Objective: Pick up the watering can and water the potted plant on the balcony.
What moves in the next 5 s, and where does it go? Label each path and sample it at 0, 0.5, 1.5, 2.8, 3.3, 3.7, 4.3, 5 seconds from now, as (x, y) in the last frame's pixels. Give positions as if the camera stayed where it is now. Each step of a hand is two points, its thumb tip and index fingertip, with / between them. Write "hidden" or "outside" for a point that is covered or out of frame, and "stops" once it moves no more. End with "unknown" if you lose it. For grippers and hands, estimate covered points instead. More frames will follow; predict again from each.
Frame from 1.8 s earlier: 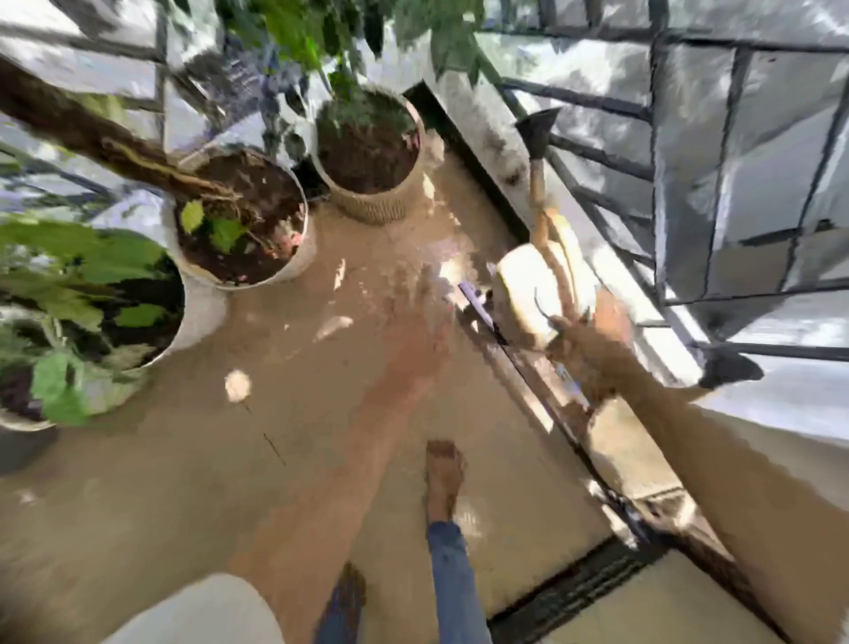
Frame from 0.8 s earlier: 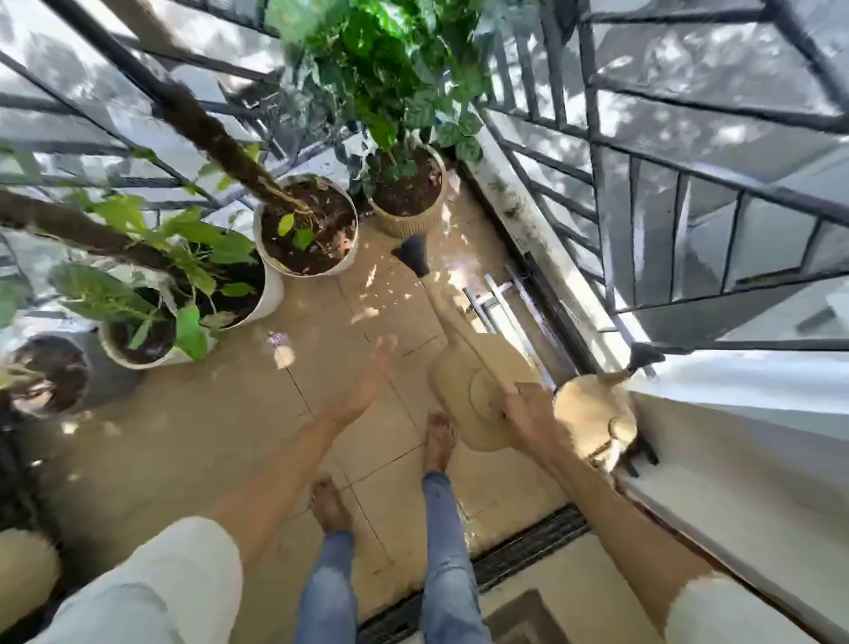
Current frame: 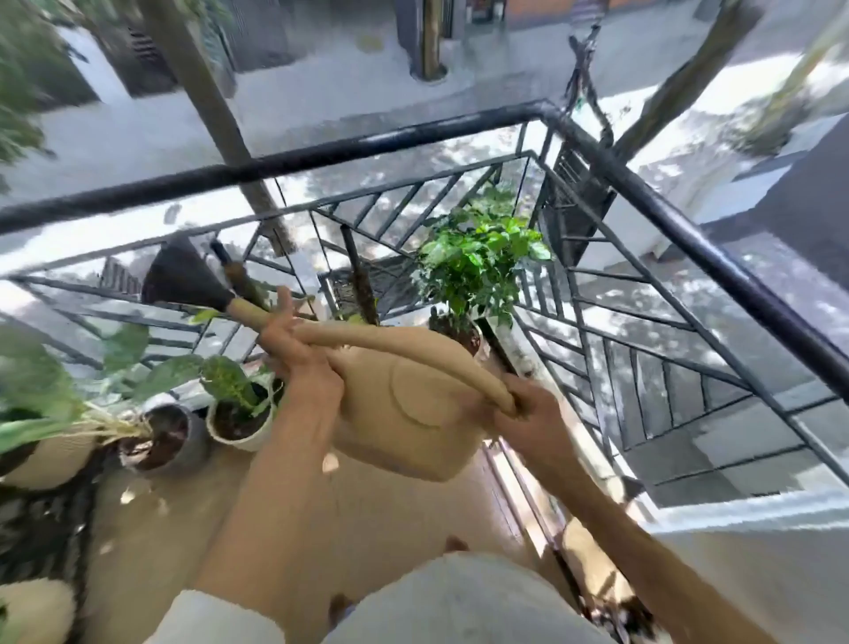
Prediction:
tan watering can with black nozzle: (402, 401) (83, 446) outside hidden hidden hidden outside outside
left hand: (293, 284)/(298, 300) outside unknown
right hand: (472, 405)/(473, 409) (127, 350)/(197, 387) outside unknown

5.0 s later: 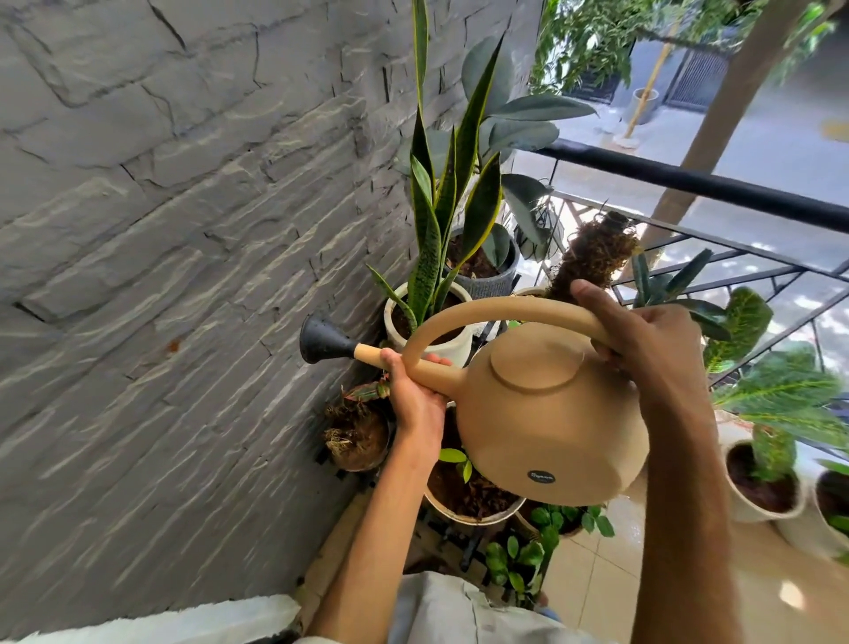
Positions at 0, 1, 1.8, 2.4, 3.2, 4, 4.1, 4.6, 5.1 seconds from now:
tan watering can with black nozzle: (548, 406) (560, 413) (550, 405) (559, 391) (514, 359) (510, 333) (507, 333) (523, 303) (646, 266)
left hand: (388, 348)/(432, 346) (392, 353)/(436, 353) (382, 350)/(435, 356) (405, 299)/(441, 312) (432, 244)/(460, 272) (430, 225)/(458, 250) (426, 219)/(458, 248) (416, 156)/(449, 187) outside/(533, 66)
right hand: (587, 278)/(586, 336) (611, 273)/(602, 349) (592, 272)/(591, 351) (609, 262)/(606, 339) (558, 249)/(538, 298) (557, 208)/(538, 255) (555, 203)/(542, 257) (599, 162)/(605, 251) outside

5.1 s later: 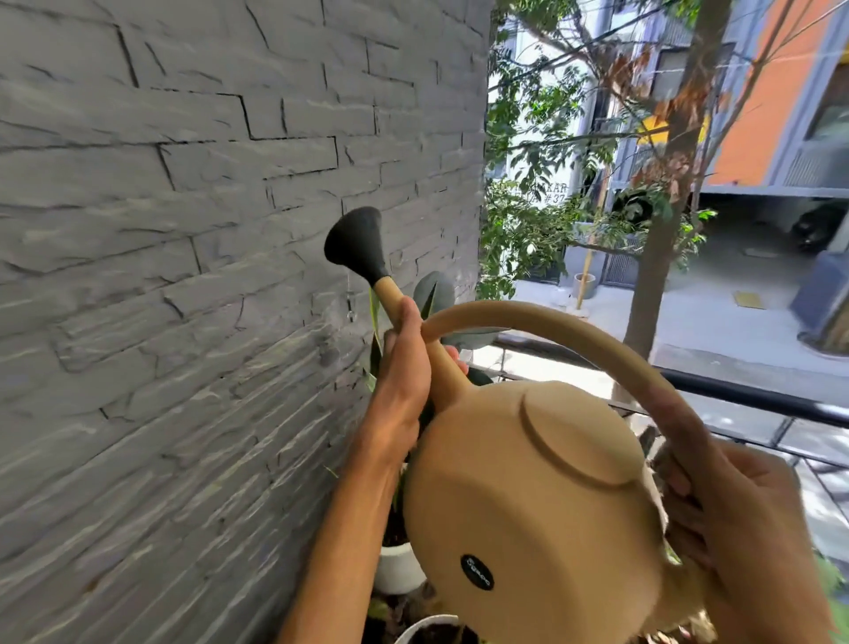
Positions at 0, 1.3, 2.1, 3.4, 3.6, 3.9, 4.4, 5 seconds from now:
tan watering can with black nozzle: (533, 505) outside (806, 410) (614, 373) (601, 372) (595, 371) (605, 363) (666, 384)
left hand: (410, 297)/(444, 328) (760, 397)/(804, 428) (617, 367)/(643, 377) (502, 362)/(525, 368) (494, 366)/(520, 368) (491, 371)/(512, 373) (499, 367)/(518, 367) (548, 382)/(563, 390)
right hand: (674, 408)/(698, 498) outside (844, 321)/outside (611, 303)/(608, 331) (593, 306)/(590, 326) (585, 308)/(584, 325) (603, 300)/(613, 333) (664, 317)/(679, 349)

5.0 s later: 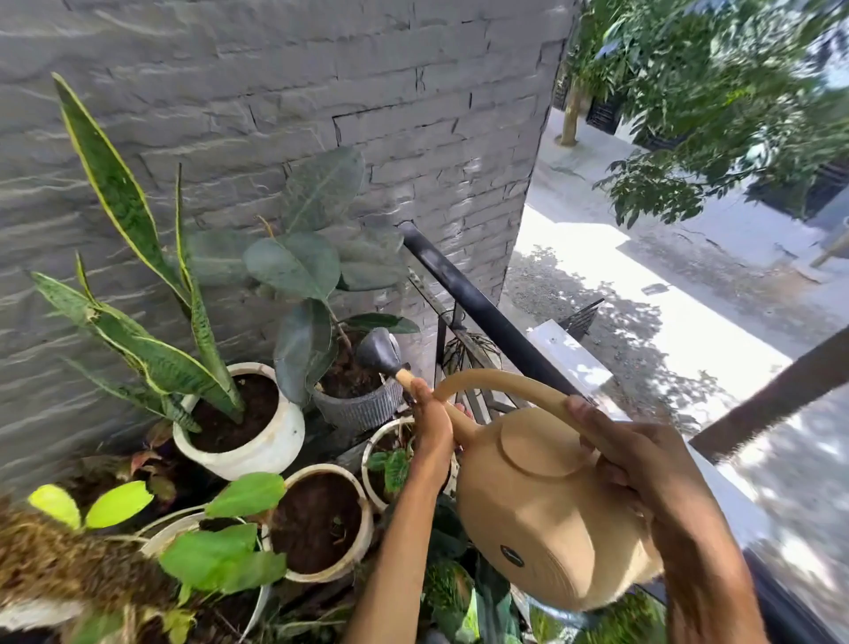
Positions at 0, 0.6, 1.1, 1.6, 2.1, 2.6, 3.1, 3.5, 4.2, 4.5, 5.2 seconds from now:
tan watering can with black nozzle: (552, 502) (563, 547) (537, 488) (543, 470) (499, 495) (473, 530) (394, 612) outside outside outside outside
left hand: (416, 380)/(453, 398) (425, 404)/(461, 421) (411, 373)/(447, 391) (412, 370)/(444, 385) (336, 407)/(376, 410) (300, 439)/(348, 439) (242, 450)/(298, 456) (171, 505)/(231, 507) (88, 641)/(179, 605) outside/(109, 634) outside/(55, 587)
right hand: (577, 405)/(601, 472) (602, 445)/(599, 497) (562, 381)/(557, 423) (571, 362)/(571, 412) (515, 370)/(518, 428) (473, 398)/(471, 461) (424, 482)/(411, 554) (332, 617)/(360, 622) outside outside outside

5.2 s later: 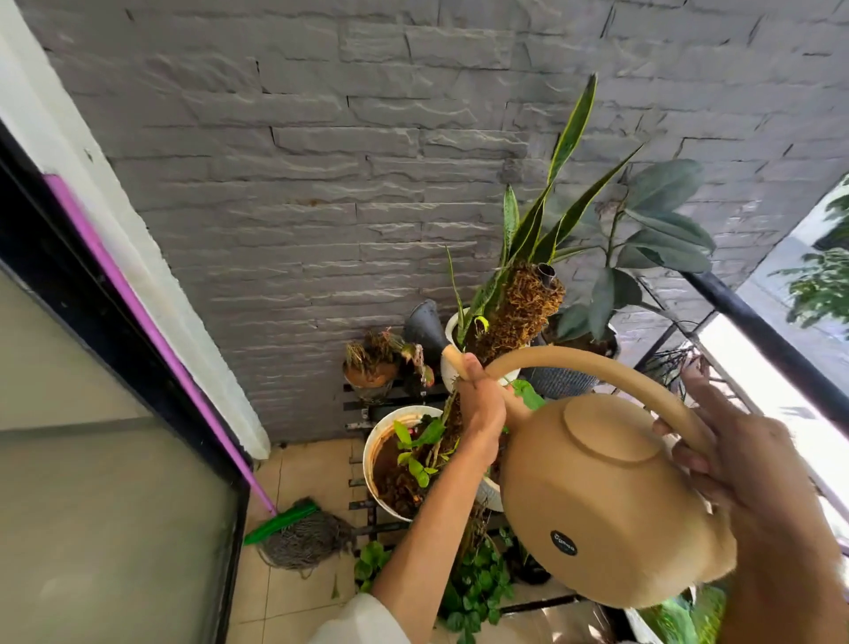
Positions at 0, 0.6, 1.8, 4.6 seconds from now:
tan watering can with black nozzle: (608, 489) (609, 487) (652, 599) outside
left hand: (468, 357)/(490, 376) (476, 358)/(500, 378) (471, 481)/(493, 484) (621, 520)/(623, 525)
right hand: (700, 365)/(659, 425) (692, 375)/(659, 429) (705, 482)/(704, 546) outside

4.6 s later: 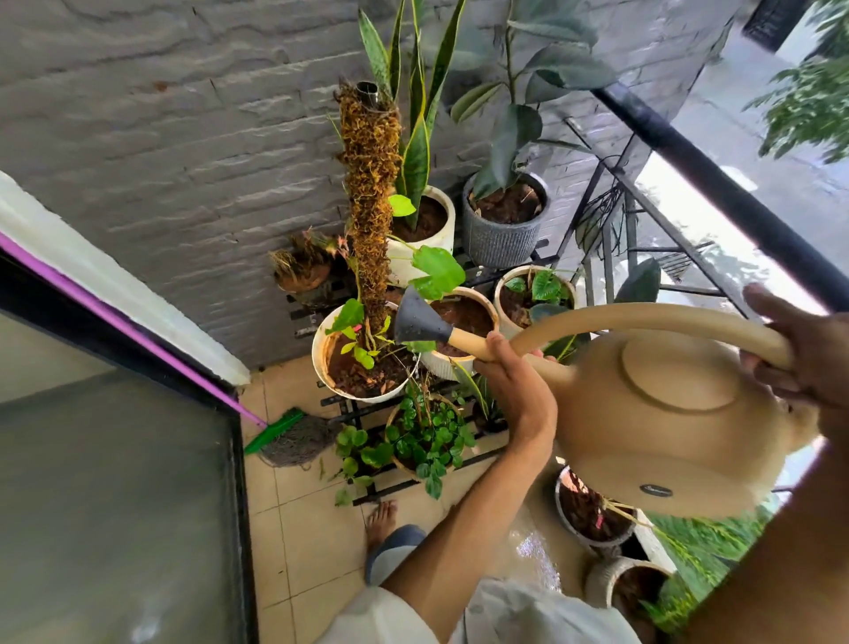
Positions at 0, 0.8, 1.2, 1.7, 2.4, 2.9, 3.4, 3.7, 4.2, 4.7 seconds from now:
tan watering can with black nozzle: (667, 414) (644, 367) (658, 368) (680, 392) (712, 435) (781, 481) (819, 484) (809, 487) (805, 487) outside
left hand: (494, 339)/(506, 345) (468, 317)/(473, 322) (481, 315)/(484, 323) (508, 307)/(492, 317) (592, 282)/(595, 302) (659, 310)/(664, 326) (674, 318)/(675, 328) (660, 330)/(669, 342) (656, 335)/(661, 353) (716, 327)/(717, 339)
right hand: (753, 282)/(757, 358) (702, 229)/(697, 307) (729, 229)/(720, 310) (804, 252)/(783, 334) outside outside outside outside outside outside

